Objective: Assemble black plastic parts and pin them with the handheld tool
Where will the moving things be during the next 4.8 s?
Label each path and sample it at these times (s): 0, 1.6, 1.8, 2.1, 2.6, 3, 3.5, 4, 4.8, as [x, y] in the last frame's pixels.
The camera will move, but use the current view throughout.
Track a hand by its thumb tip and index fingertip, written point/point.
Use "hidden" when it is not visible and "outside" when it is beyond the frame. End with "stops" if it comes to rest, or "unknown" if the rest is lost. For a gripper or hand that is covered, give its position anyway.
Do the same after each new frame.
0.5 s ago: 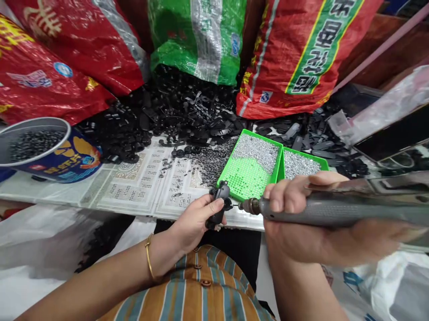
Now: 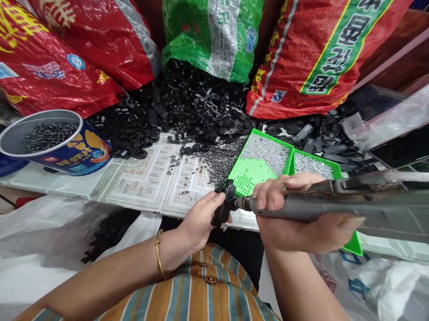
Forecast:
gray electric screwdriver: [349, 207] hidden hidden hidden [314, 161] stops
black plastic cross-shaped frame: hidden hidden hidden hidden [173, 143] [188, 179] [193, 183] [166, 188] [175, 193]
left hand: [227, 195]/[227, 205] [150, 172]/[159, 170] [156, 145]/[163, 144] [178, 141]/[177, 140] [174, 141]/[173, 151] [176, 180]/[174, 190] [176, 176]/[182, 175] [162, 175]/[162, 180] [178, 186]/[178, 182]

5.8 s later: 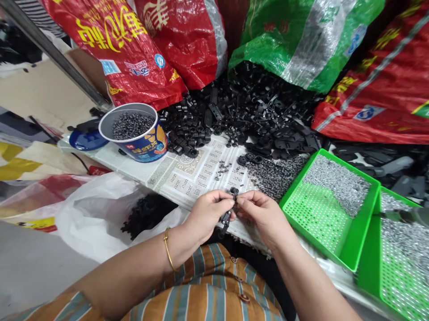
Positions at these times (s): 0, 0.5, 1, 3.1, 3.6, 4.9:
black plastic cross-shaped frame: [228, 210] [227, 206] [221, 198] [247, 188] [244, 188] [246, 194]
left hand: [234, 202]/[233, 202] [232, 195]/[229, 193] [229, 198]/[229, 199] [260, 195]/[256, 191] [259, 196]/[254, 192] [253, 195]/[251, 194]
right hand: [237, 199]/[238, 202] [236, 204]/[238, 206] [250, 188]/[250, 190] [270, 192]/[267, 191] [262, 201]/[263, 197] [262, 204]/[266, 210]

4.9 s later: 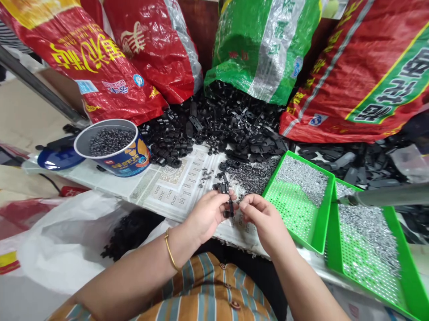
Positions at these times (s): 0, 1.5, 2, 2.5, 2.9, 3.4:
black plastic cross-shaped frame: [226, 196] hidden hidden [245, 211] [242, 202] [235, 199]

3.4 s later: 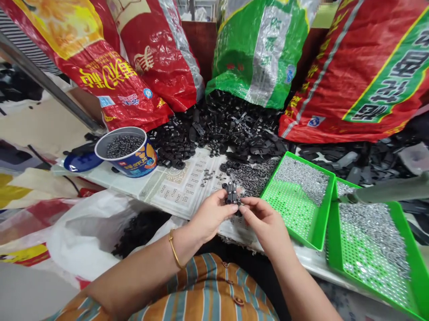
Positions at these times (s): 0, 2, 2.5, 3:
black plastic cross-shaped frame: [233, 195] hidden hidden [257, 211]

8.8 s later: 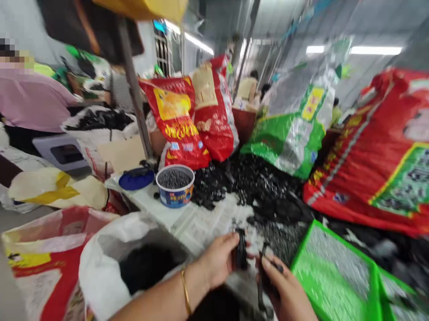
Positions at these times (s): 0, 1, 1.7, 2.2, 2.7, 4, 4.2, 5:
black plastic cross-shaped frame: hidden [264, 269] [266, 263] [265, 262] [263, 261] [263, 263] [264, 265] [261, 259]
black plastic oblong shell: [240, 250] [250, 257] [251, 254] [253, 256] [255, 258] [253, 256] [255, 256] [248, 244]
left hand: [238, 235]/[244, 238] [254, 250]/[255, 247] [257, 255]/[254, 243] [234, 162]/[244, 160] [258, 238]/[260, 234] [257, 247]/[260, 248] [260, 250]/[261, 249] [261, 258]/[255, 239]

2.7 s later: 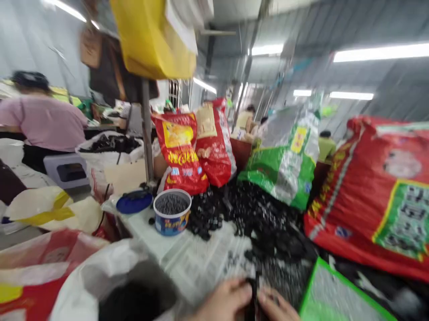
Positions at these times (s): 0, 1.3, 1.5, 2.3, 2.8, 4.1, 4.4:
black plastic oblong shell: [249, 297] [249, 296] [250, 297] [243, 281] [243, 278] [250, 297] [247, 294]
left hand: [251, 272]/[255, 268] [253, 284]/[256, 286] [255, 288]/[257, 287] [257, 299]/[251, 274] [256, 297]/[243, 262] [254, 303]/[253, 276] [256, 310]/[249, 275]
right hand: [258, 280]/[251, 270] [255, 296]/[260, 298] [256, 298]/[261, 298] [255, 311]/[259, 316] [266, 302]/[265, 299] [259, 298]/[266, 308] [256, 300]/[262, 305]

